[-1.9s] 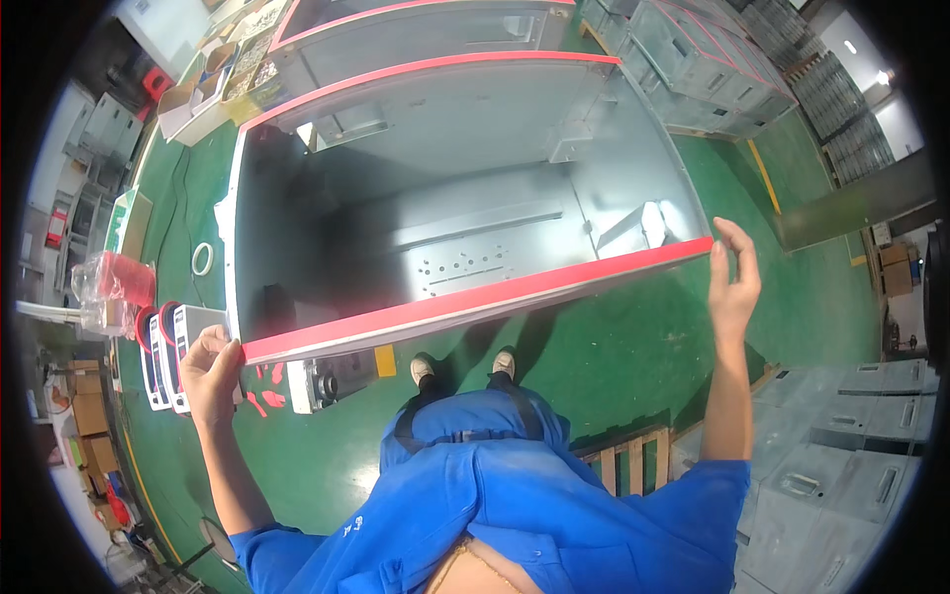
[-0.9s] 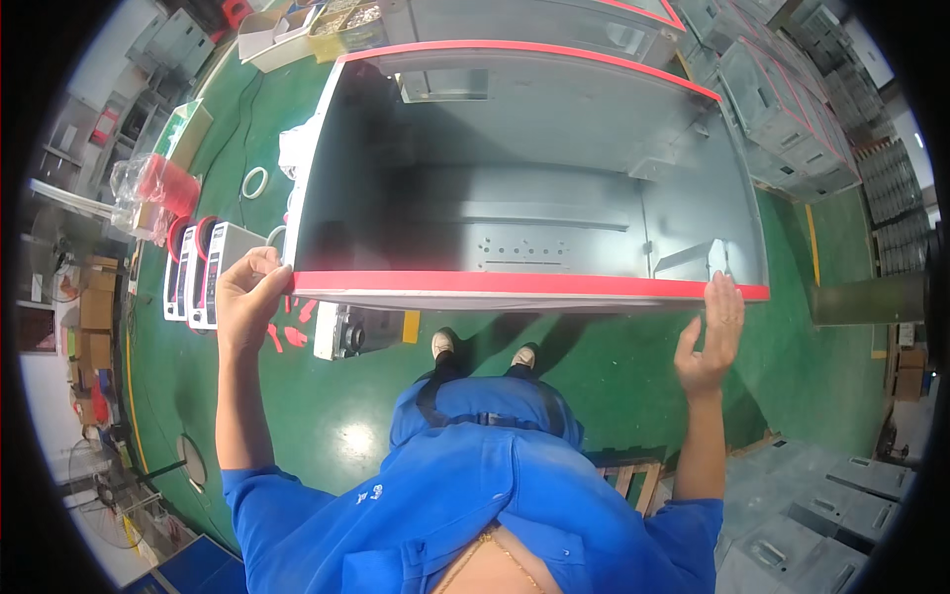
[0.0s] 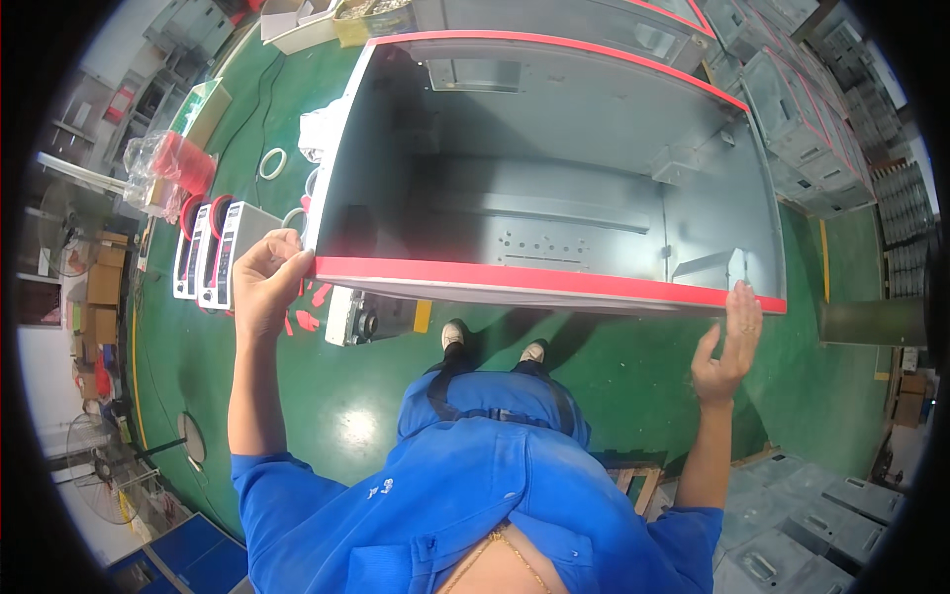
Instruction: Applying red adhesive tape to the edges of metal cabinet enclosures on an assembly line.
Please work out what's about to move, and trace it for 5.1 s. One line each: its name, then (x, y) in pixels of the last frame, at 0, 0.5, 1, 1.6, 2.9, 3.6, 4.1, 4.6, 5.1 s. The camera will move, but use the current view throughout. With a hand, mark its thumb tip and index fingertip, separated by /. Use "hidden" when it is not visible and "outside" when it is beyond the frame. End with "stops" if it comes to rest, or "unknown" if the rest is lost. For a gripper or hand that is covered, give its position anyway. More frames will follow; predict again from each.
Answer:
gray metal cabinet enclosure: (542, 172) (542, 172) (542, 172) (542, 172) (542, 172) (542, 172) (542, 172) (542, 172) (560, 195)
long red tape strip: (549, 279) (538, 278) (518, 276) (501, 274) (449, 270) (479, 269) (456, 277) (538, 284) (570, 316)
left hand: (305, 254)/(297, 262) (309, 256)/(298, 265) (316, 259)/(305, 266) (318, 260)/(309, 267) (328, 259)/(320, 261) (333, 265)/(320, 244) (300, 258)/(297, 236) (305, 223)/(325, 176) (324, 212)/(333, 178)
right hand: (723, 327)/(734, 292) (628, 319)/(631, 282) (622, 310)/(615, 282) (525, 317)/(518, 277) unknown

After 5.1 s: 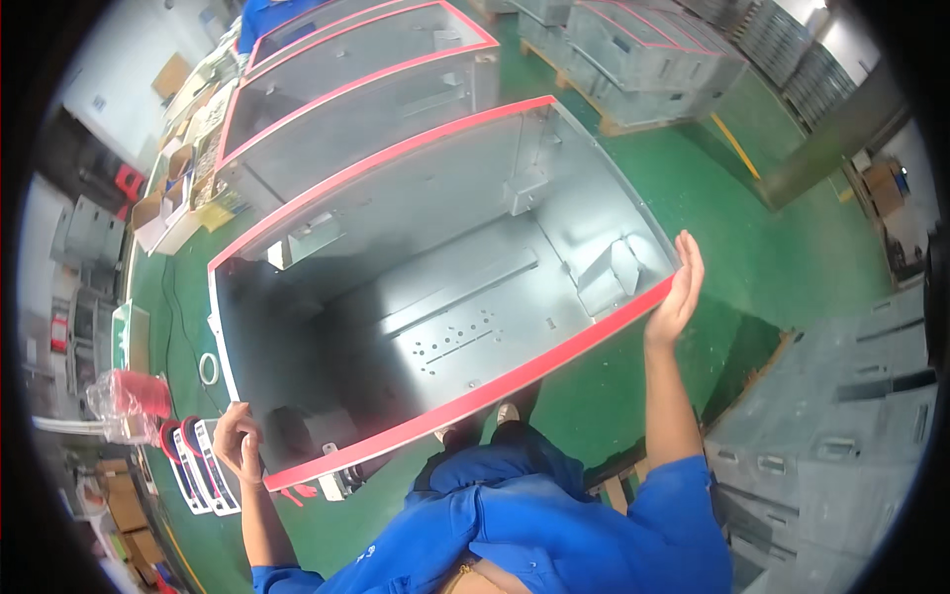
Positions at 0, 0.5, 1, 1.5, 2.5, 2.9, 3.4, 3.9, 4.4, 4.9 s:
gray metal cabinet enclosure: (438, 282) (438, 253) (423, 275) stops
long red tape strip: (497, 389) (533, 294) (512, 328) (516, 342) stops
short red tape strip: hidden hidden hidden (259, 502) (327, 539) (336, 446) (318, 381) (330, 376) stops
left hand: (251, 434)/(243, 401) (364, 424)/(373, 397) (341, 489)/(337, 479) (272, 510)/(266, 508) (328, 539)/(323, 525) (255, 406)/(255, 400) (218, 303)/(222, 297) (239, 282)/(242, 281) stops
right hand: (684, 258)/(685, 228) (630, 156)/(630, 137) (431, 478)/(426, 452) (374, 524)/(361, 511) (344, 546)/(337, 545) (455, 493)/(463, 488) (448, 455)/(455, 451) (441, 459)/(451, 461) stops

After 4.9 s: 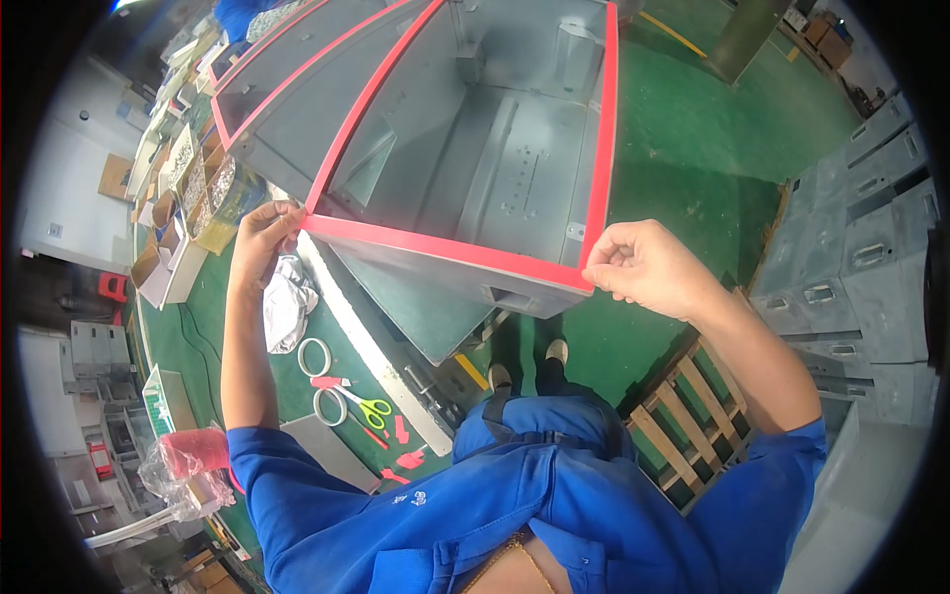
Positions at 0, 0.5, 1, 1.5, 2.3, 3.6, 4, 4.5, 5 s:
short red tape strip: (442, 247) (442, 247) (442, 247) (442, 248) (446, 251) (425, 238) (422, 233) stops
left hand: (298, 212)/(300, 215) (298, 212)/(301, 214) (298, 212)/(300, 214) (298, 212)/(300, 213) (297, 212)/(298, 215) (314, 207)/(313, 210) stops
right hand: (591, 273)/(595, 277) (591, 273)/(595, 277) (588, 273)/(596, 274) (591, 278)/(597, 272) (601, 278)/(602, 256) (604, 296)/(591, 276) (613, 292)/(597, 274) stops

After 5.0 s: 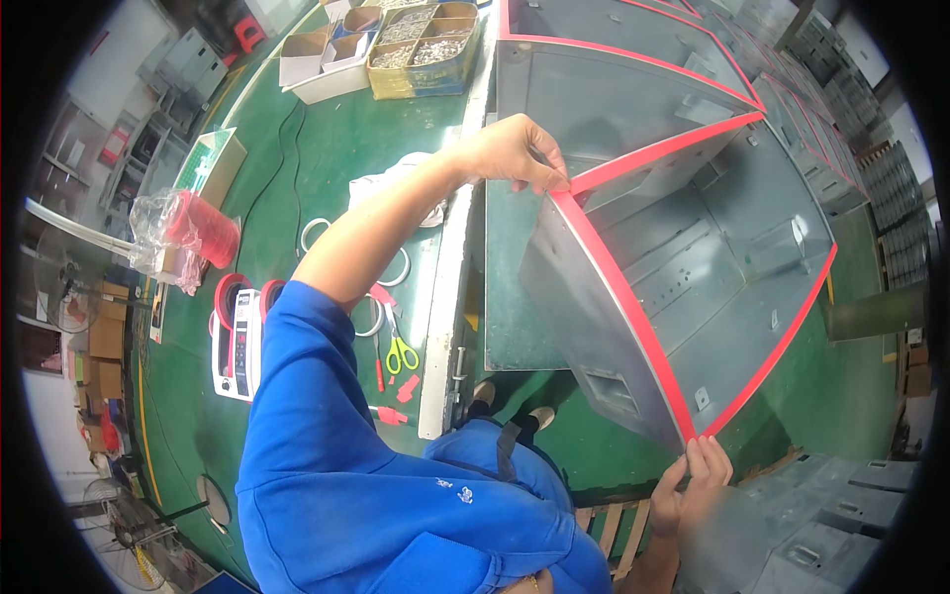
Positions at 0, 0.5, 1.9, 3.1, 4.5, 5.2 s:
gray metal cabinet enclosure: (683, 278) (683, 278) (689, 288) (688, 259) (695, 270) (708, 279)
long red tape strip: (784, 345) (784, 345) (769, 366) (768, 329) (761, 338) (772, 349)
short red tape strip: (629, 301) (628, 302) (575, 312) (631, 330) (644, 346) (632, 339)
left hand: (562, 187)/(558, 185) (558, 190)/(556, 186) (525, 167)/(523, 160) (515, 231)/(518, 204) (596, 336)/(630, 307) (524, 216)/(555, 176)
right hand: (695, 456)/(698, 442) (692, 459)/(697, 442) (718, 445)/(717, 438) (708, 430)/(705, 417) (715, 405)/(712, 384) (711, 405)/(707, 403)

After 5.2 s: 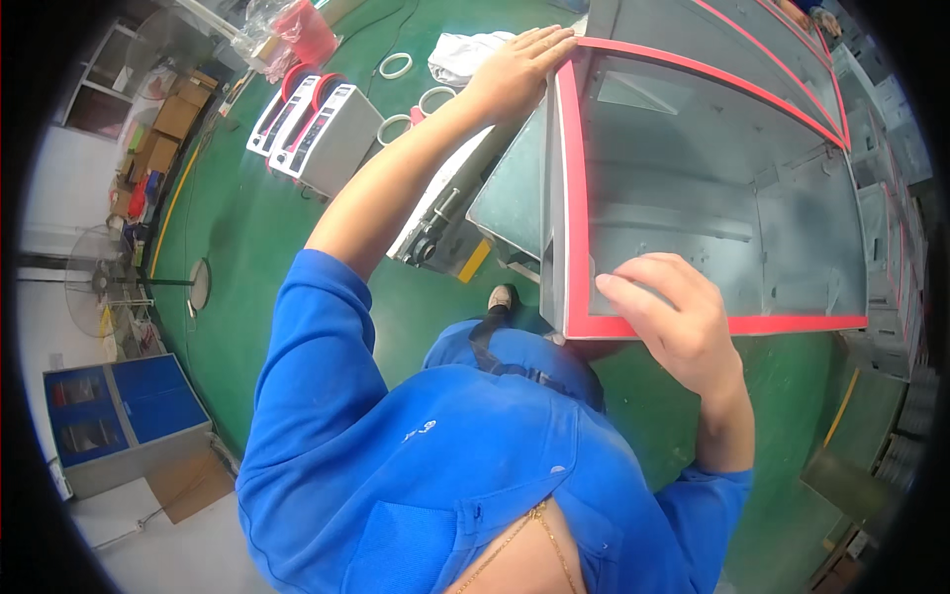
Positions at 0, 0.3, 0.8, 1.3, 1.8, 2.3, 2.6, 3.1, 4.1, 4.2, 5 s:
long red tape strip: (742, 324) (762, 327) (752, 328) (741, 327) (739, 327) (735, 326) (734, 326) (733, 327) (731, 325) (731, 324) (754, 323)
left hand: (539, 65)/(575, 40) (530, 74)/(575, 40) (554, 68)/(576, 43) (531, 80)/(579, 39) (529, 79)/(578, 38) (531, 78)/(578, 39) (533, 78)/(578, 39) (551, 70)/(576, 40) (548, 70)/(576, 43) (545, 72)/(576, 42) (545, 251)/(590, 244)
right hand: (630, 306)/(618, 280) (616, 320)/(605, 306) (604, 317)/(599, 297) (601, 326)/(596, 310) (603, 332)/(594, 311) (599, 333)/(594, 315) (596, 333)/(593, 315) (595, 330)/(594, 313) (591, 348)/(574, 323) (591, 348)/(575, 323) (688, 328)/(694, 285)

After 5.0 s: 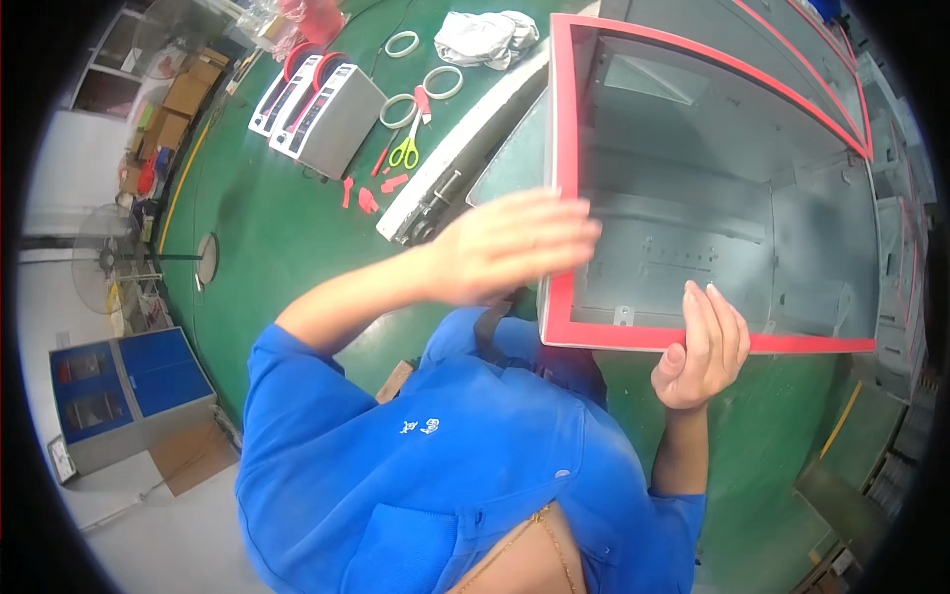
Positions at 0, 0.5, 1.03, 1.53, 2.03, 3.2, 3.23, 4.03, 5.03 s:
gray metal cabinet enclosure: (705, 200) (704, 199) (699, 193) (687, 190) (670, 205) (708, 182) (711, 183) (674, 189) (699, 182)
long red tape strip: (754, 343) (756, 342) (754, 338) (747, 324) (736, 314) (743, 345) (746, 348) (709, 272) (702, 321)
short red tape strip: (567, 171) (564, 170) (563, 171) (571, 174) (572, 183) (582, 176) (584, 177) (610, 76) (611, 112)
left hand: (534, 246)/(582, 242) (534, 258)/(566, 255) (534, 49)/(572, 19) (540, 50)/(578, 17) (569, 59)/(574, 19) (566, 344)/(552, 266) (571, 339)/(557, 261) (478, 193)/(444, 133) (320, 235)/(320, 237)
right hand: (682, 341)/(693, 294) (682, 342)/(692, 295) (683, 343)/(691, 296) (689, 358)/(693, 311) (689, 364)/(692, 313) (800, 309)/(801, 299) (804, 306)/(805, 300) (780, 295)/(776, 304) (791, 304)/(785, 306)

